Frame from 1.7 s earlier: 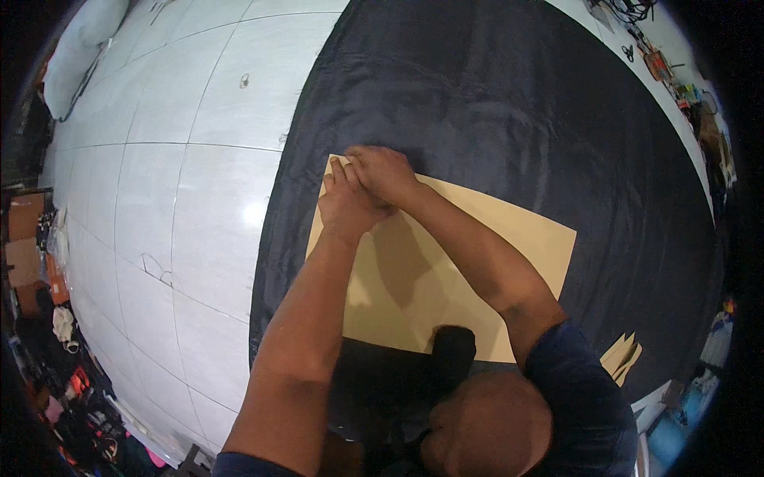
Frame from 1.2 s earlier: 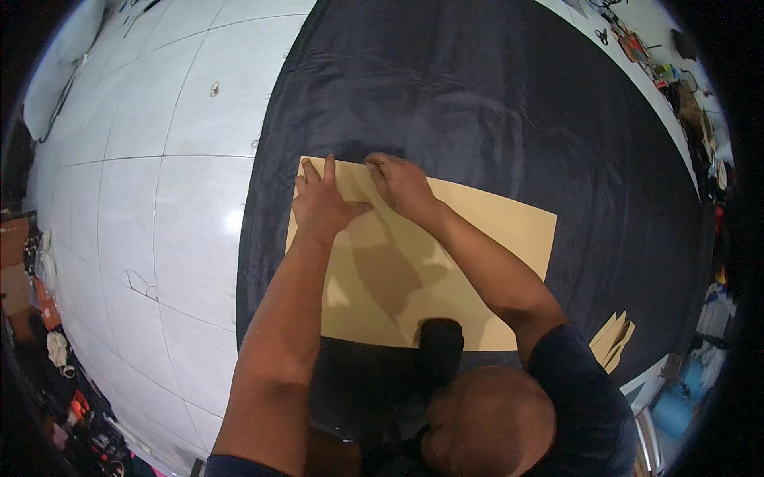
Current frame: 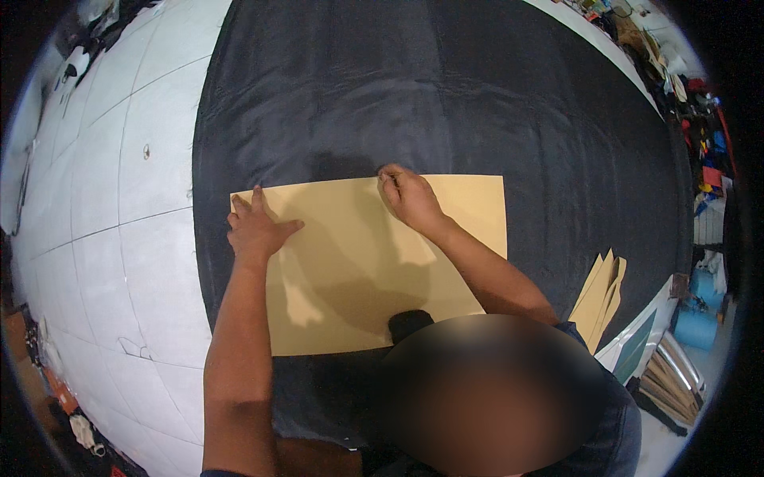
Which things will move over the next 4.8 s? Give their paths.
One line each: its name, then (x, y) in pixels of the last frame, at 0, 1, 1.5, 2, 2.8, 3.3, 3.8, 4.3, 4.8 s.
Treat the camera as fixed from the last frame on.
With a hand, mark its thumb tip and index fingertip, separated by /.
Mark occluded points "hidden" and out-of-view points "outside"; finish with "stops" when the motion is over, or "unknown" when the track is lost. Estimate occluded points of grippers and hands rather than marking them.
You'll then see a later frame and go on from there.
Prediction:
thin gold marking pen: (382, 175) (422, 174) (444, 173) (471, 175) (468, 173) (490, 176) (503, 179) (504, 179) (502, 184)
left hand: (298, 227)/(254, 187) (382, 235)/(382, 194) (390, 227)/(398, 192) (424, 242)/(428, 190) (447, 241)/(450, 192) (450, 220)/(462, 188) (477, 237)/(476, 195) (478, 238)/(484, 186) (481, 238)/(486, 185)
right hand: (383, 178)/(381, 174) (423, 175)/(420, 169) (447, 174)/(444, 172) (473, 177)/(470, 174) (471, 175)/(468, 172) (493, 175)/(489, 172) (508, 177)/(504, 176) (510, 179)/(507, 178) (506, 191)/(504, 185)

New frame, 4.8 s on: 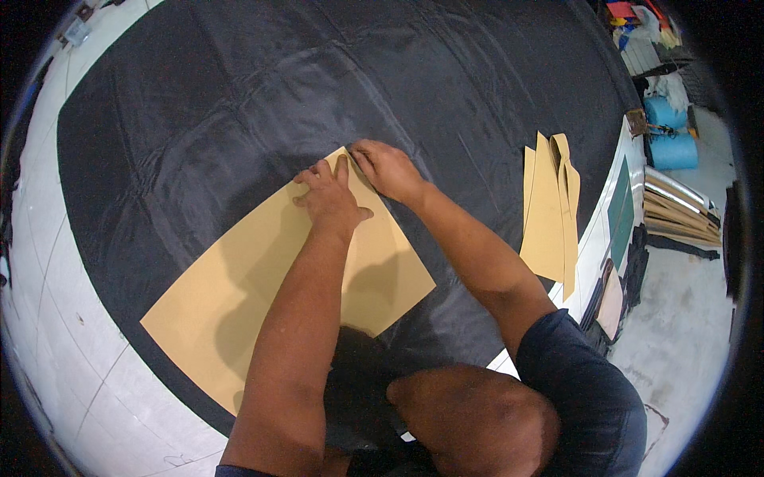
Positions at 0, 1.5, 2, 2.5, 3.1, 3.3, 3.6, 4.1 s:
thin gold marking pen: (351, 151) (404, 236) (429, 271) (437, 282) (410, 241) (393, 213) (367, 173) (347, 150)
right hand: (358, 156)/(355, 149) (414, 249)/(408, 235) (439, 281)/(433, 271) (442, 293)/(439, 282) (417, 250)/(413, 240) (399, 222)/(395, 213) (369, 180)/(371, 172) (352, 154)/(348, 145)

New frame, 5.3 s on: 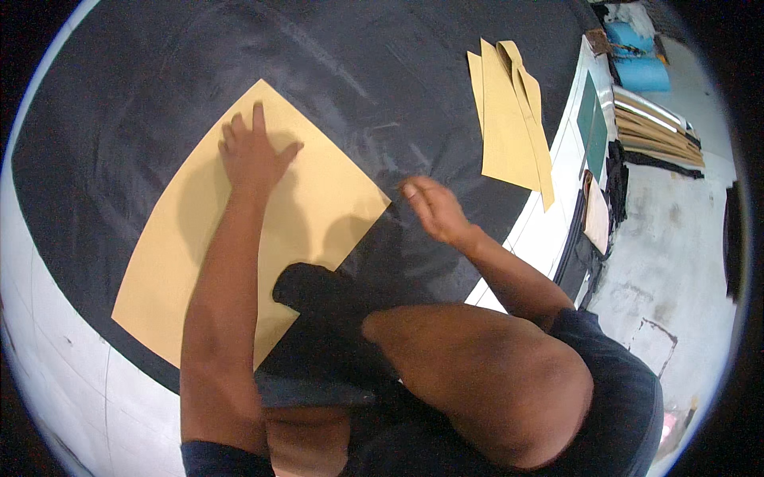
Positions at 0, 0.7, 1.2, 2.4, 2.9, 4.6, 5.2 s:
thin gold marking pen: (401, 186) (377, 238) (374, 240) hidden hidden hidden hidden
left hand: (292, 144)/(258, 102) (265, 261)/(222, 236) (178, 235)/(141, 223) outside outside outside (681, 252)/(670, 247)
right hand: (409, 192)/(404, 186) (376, 265)/(370, 250) (372, 266)/(366, 252) (428, 286)/(426, 280) (590, 357)/(585, 353) (613, 320)/(605, 322) (643, 239)/(638, 241)

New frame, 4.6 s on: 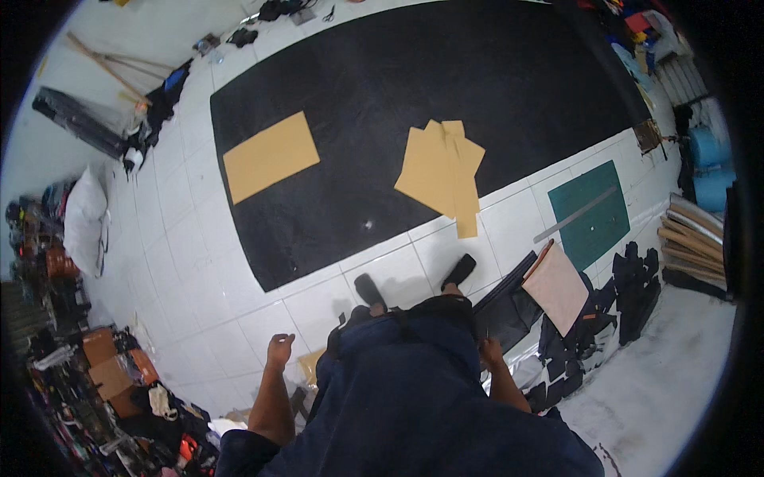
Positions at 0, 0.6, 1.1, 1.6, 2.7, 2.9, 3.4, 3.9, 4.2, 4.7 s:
thin gold marking pen: hidden hidden hidden hidden (617, 105) (613, 78) (598, 25) hidden hidden hidden
left hand: (291, 335)/(286, 337) (463, 215)/(447, 208) (486, 176)/(472, 175) (543, 130)/(529, 133) (524, 49)/(518, 52) (519, 14)/(511, 16) (528, 6)/(521, 10) outside outside outside
right hand: (482, 338)/(478, 341) (572, 296)/(569, 300) (590, 281)/(585, 285) (606, 168)/(603, 172) (613, 106)/(613, 109) (618, 122)/(616, 121) (595, 25)/(597, 28) (563, 4)/(565, 7) outside outside

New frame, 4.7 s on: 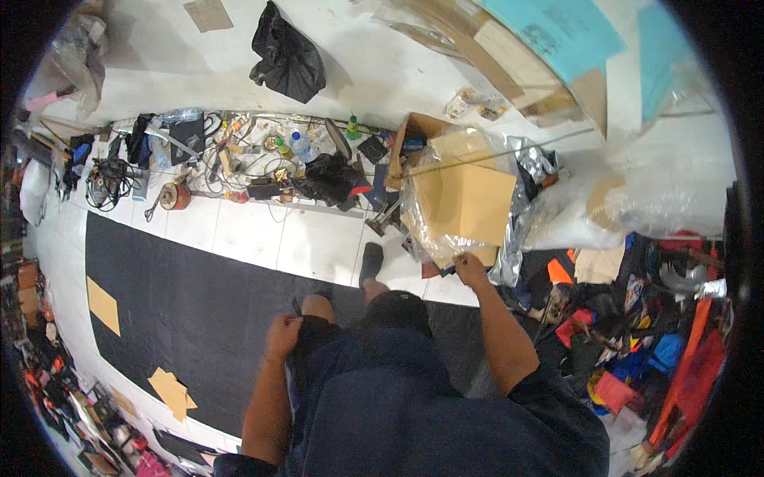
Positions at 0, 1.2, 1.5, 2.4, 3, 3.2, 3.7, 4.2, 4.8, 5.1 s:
bunch of thin gold pen refills: hidden hidden hidden (492, 100) (389, 243) (377, 237) (317, 240) (378, 247) (318, 318) (309, 328)
left hand: (301, 320)/(293, 318) (359, 334)/(322, 316) (357, 332)/(321, 313) (357, 328)/(323, 316) (388, 251)/(384, 246) (374, 251)/(372, 251) (319, 233)/(324, 238) (370, 241)/(375, 242) (291, 304)/(305, 302) (282, 316)/(293, 314)
right hand: (452, 260)/(457, 262) (462, 96)/(471, 97) (469, 93)/(478, 96) (485, 97)/(487, 98) (385, 240)/(385, 241) (373, 238)/(375, 229) (387, 224)/(384, 216) (383, 258)/(388, 249) (401, 286)/(401, 273) (438, 253)/(443, 246)

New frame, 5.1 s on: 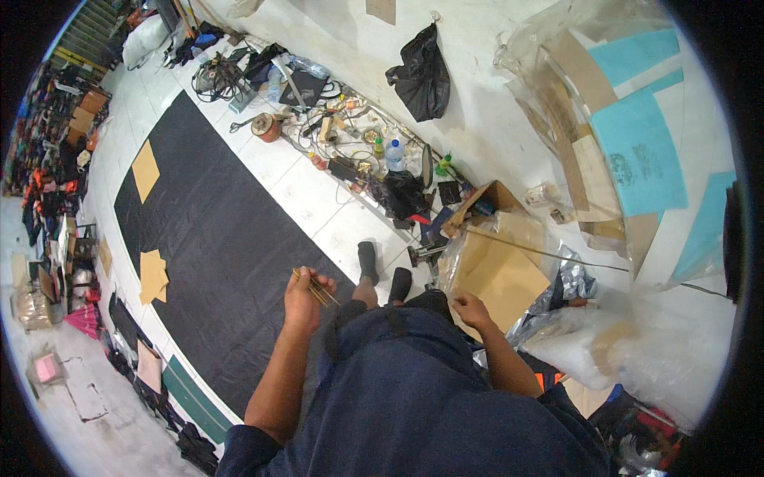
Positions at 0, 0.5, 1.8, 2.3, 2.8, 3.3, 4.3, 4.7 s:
bunch of thin gold pen refills: (318, 290) (304, 285) hidden (295, 300) (275, 336) (247, 351) (168, 328) (142, 312)
left hand: (303, 267)/(313, 271) (292, 267)/(307, 281) (286, 294)/(290, 293) (285, 296)/(289, 287) (257, 326)/(257, 318) (228, 346)/(230, 337) (162, 327)/(166, 320) (138, 309)/(140, 305)
right hand: (451, 304)/(458, 302) (468, 305)/(471, 308) (472, 286)/(474, 289) (473, 267)/(475, 268) (454, 258)/(457, 260) (413, 239)/(420, 238) (314, 223)/(321, 224) (183, 175)/(190, 171)

